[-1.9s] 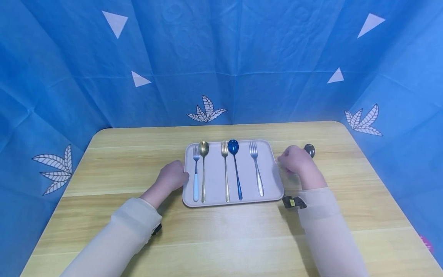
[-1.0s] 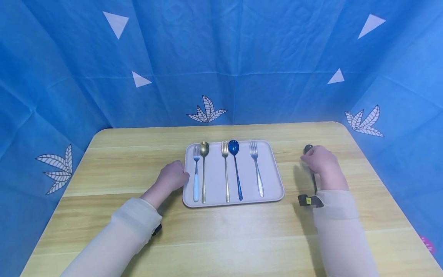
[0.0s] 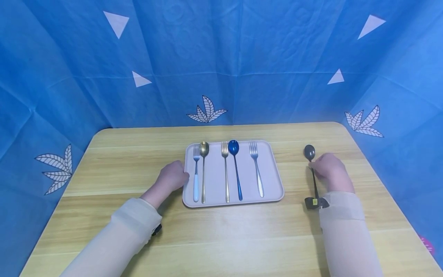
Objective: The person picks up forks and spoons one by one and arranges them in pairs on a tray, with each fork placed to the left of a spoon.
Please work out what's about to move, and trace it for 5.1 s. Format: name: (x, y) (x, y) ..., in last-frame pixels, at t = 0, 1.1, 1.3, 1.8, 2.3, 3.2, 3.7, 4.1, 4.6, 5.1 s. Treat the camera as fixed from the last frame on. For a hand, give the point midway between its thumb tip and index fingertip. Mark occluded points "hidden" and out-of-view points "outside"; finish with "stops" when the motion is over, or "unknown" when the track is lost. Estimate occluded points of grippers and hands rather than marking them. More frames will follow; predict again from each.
black long-handled spoon: (313, 172) (312, 172) (311, 172) (308, 172) (304, 172) (297, 171) (293, 170) (291, 170) (289, 168) (285, 166)

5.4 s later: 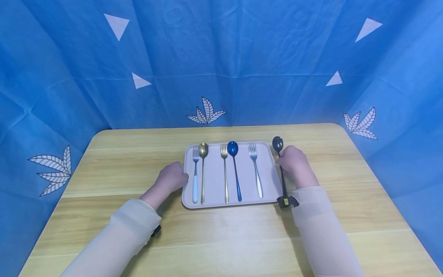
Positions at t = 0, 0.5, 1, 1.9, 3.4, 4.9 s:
black long-handled spoon: (281, 166) (276, 167) (272, 167) (269, 168) stops
right hand: (278, 163) (274, 162) (271, 163) (266, 162) (264, 165) (263, 165)

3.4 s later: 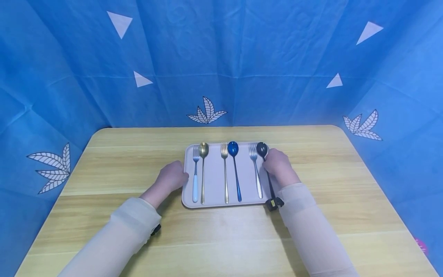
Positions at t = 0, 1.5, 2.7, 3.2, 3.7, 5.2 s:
right hand: (265, 166) (264, 166) (266, 165) (273, 166) (273, 169) (274, 170)

